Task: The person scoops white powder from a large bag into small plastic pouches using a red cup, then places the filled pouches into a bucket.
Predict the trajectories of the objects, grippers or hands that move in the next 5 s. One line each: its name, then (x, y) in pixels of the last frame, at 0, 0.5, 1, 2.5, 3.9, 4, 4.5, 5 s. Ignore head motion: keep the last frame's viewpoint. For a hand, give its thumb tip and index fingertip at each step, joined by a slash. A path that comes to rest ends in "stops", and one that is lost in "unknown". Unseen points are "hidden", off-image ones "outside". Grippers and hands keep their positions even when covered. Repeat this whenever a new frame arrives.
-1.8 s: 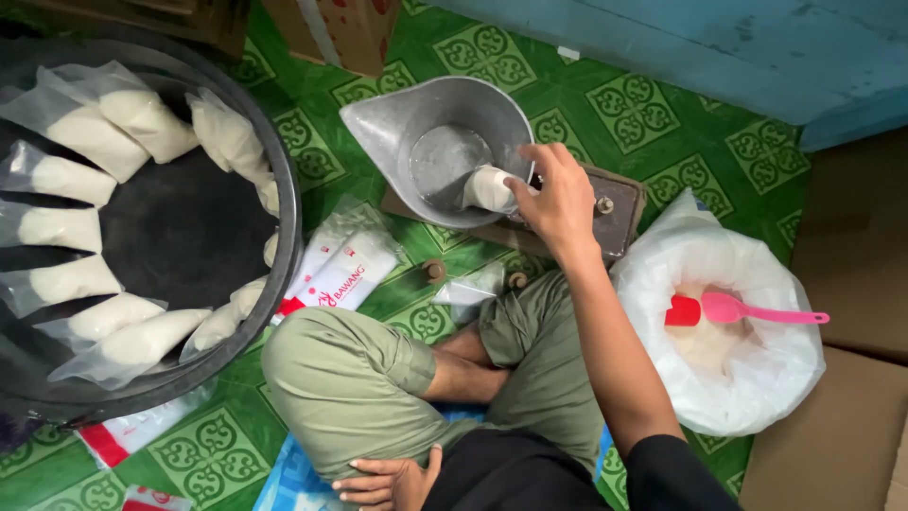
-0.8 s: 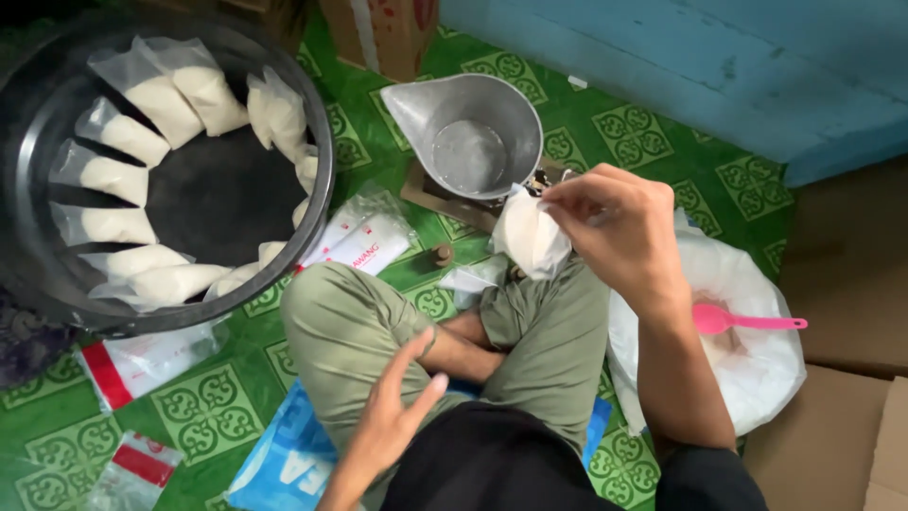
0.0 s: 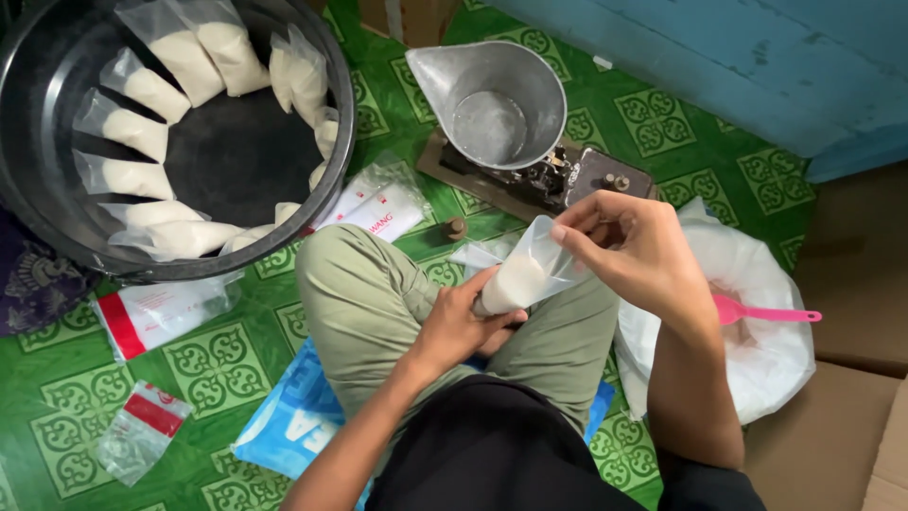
clear plastic pouch of white powder: (521, 275) (512, 272) (512, 280) (505, 306) (536, 282) (540, 283) (551, 208) (578, 103)
left hand: (527, 323)/(512, 270) (512, 317)/(507, 276) (514, 332)/(502, 304) (503, 329)/(498, 292) (527, 264)/(537, 273) (525, 266)/(536, 274) (538, 191)/(557, 190) (564, 90)/(591, 72)
right hand: (567, 238)/(560, 230) (553, 333)/(541, 253) (554, 262)/(561, 270) (538, 310)/(545, 278) (554, 261)/(554, 254) (555, 257)/(558, 247) (561, 263)/(572, 249) (562, 253)/(568, 245)

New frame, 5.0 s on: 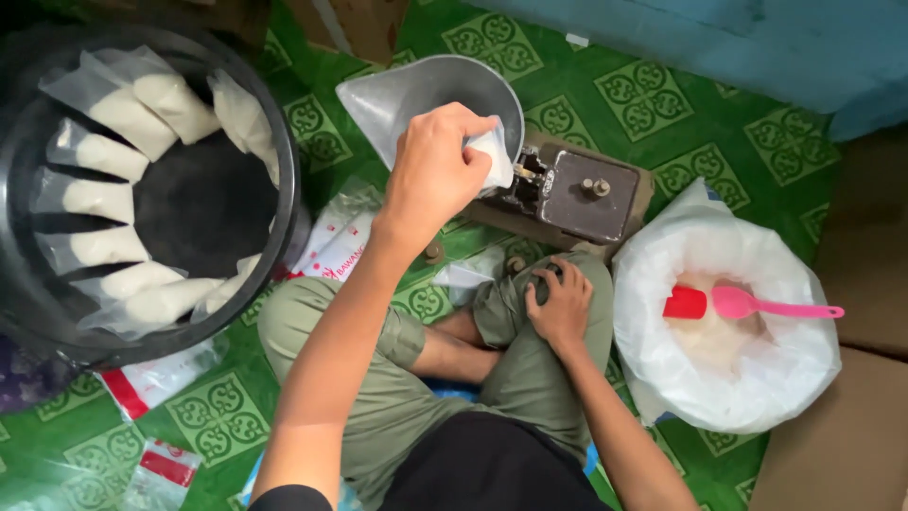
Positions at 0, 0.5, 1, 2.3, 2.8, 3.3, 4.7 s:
red plastic cup: (685, 302) (685, 302) (685, 302) (685, 302) (685, 302) (685, 302) (734, 317)
left hand: (465, 153)/(497, 123) (479, 135)/(496, 112) (495, 148)/(507, 133) (499, 300)/(505, 294) (504, 419)/(509, 396) (535, 438)/(526, 376) (486, 373)/(472, 360)
right hand: (532, 284)/(538, 273) (530, 279)/(535, 269) (530, 279)/(534, 270) (525, 283)/(530, 273) (528, 289)/(535, 279) (645, 303)/(633, 295) (730, 335)/(767, 319)

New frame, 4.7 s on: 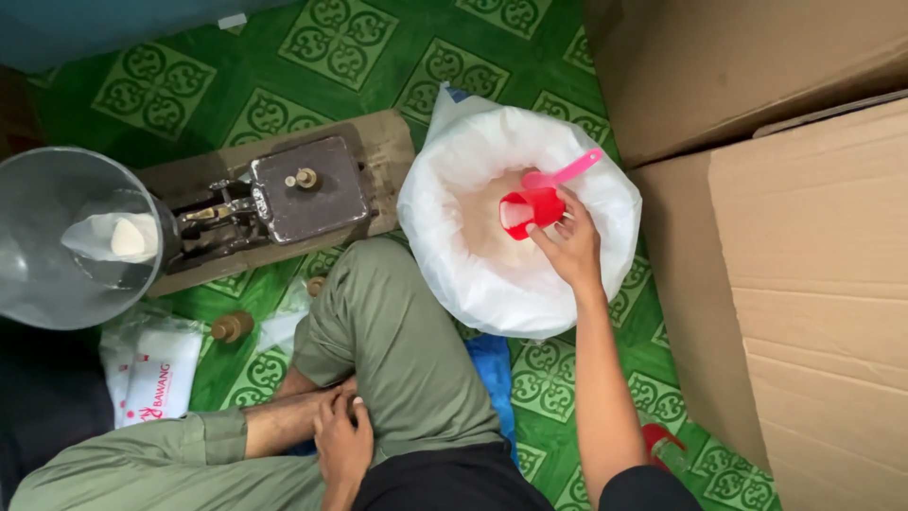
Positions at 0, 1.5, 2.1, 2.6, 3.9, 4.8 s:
red plastic cup: (532, 210) (139, 204) (29, 224) (21, 231) (12, 233) (87, 187)
right hand: (533, 233)/(557, 195) (170, 256)/(133, 172) (64, 272)/outside (56, 280)/outside (48, 280)/outside (113, 227)/(84, 158)

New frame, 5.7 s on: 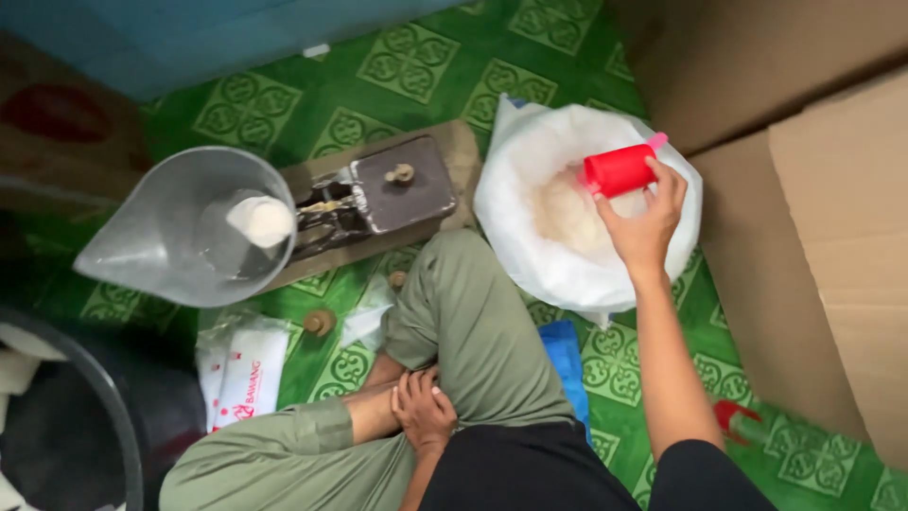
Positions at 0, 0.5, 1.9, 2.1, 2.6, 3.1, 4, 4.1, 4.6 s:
red plastic cup: (620, 170) (592, 197) (617, 199) (618, 194) (555, 181) (396, 173) (217, 194) (210, 196) (205, 200)
right hand: (598, 200)/(647, 160) (579, 219)/(612, 178) (619, 216)/(639, 198) (620, 213)/(640, 190) (568, 208)/(582, 163) (415, 203)/(424, 138) (243, 234)/(218, 158) (236, 235)/(210, 160) (234, 237)/(202, 165)

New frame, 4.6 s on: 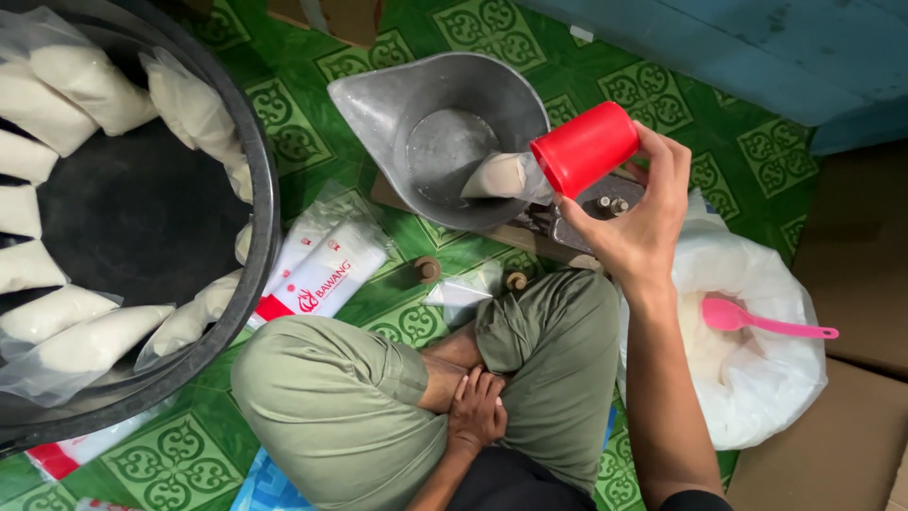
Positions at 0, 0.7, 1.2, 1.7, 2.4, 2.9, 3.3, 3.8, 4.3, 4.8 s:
red plastic cup: (585, 148) (586, 144) (585, 145) (625, 176) (790, 346) (762, 356) (711, 328) (727, 341) (785, 368) (791, 344)
right hand: (565, 192)/(632, 124) (564, 189)/(633, 123) (565, 189)/(633, 122) (626, 212)/(660, 166) (767, 361)/(817, 358) (728, 362)/(798, 357) (688, 336)/(728, 334) (715, 341)/(722, 343) (778, 386)/(796, 374) (791, 371)/(809, 349)

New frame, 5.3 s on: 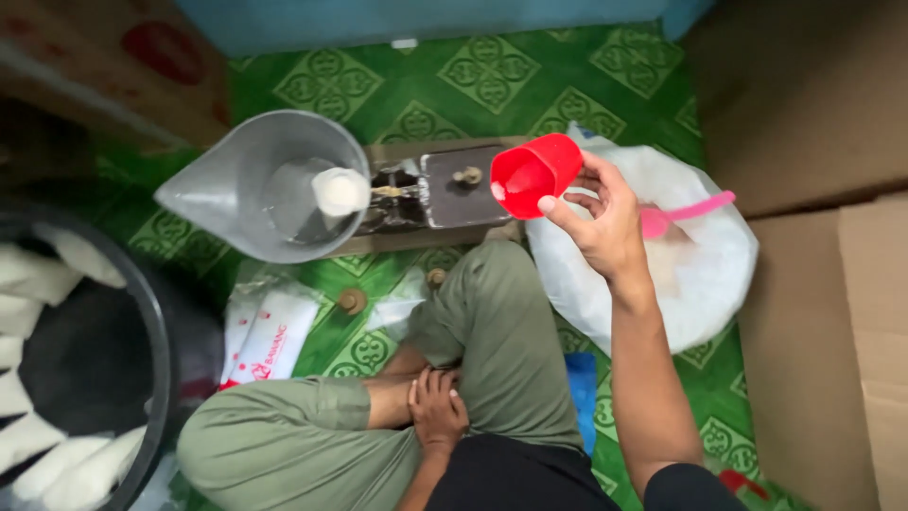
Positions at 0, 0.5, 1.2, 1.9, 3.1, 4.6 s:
red plastic cup: (536, 175) (375, 151) (301, 157) (291, 160) (499, 186) (610, 246)
right hand: (549, 208)/(572, 157) (389, 190)/(407, 120) (317, 203)/(314, 125) (310, 201)/(302, 125) (513, 218)/(527, 168) (596, 263)/(623, 248)

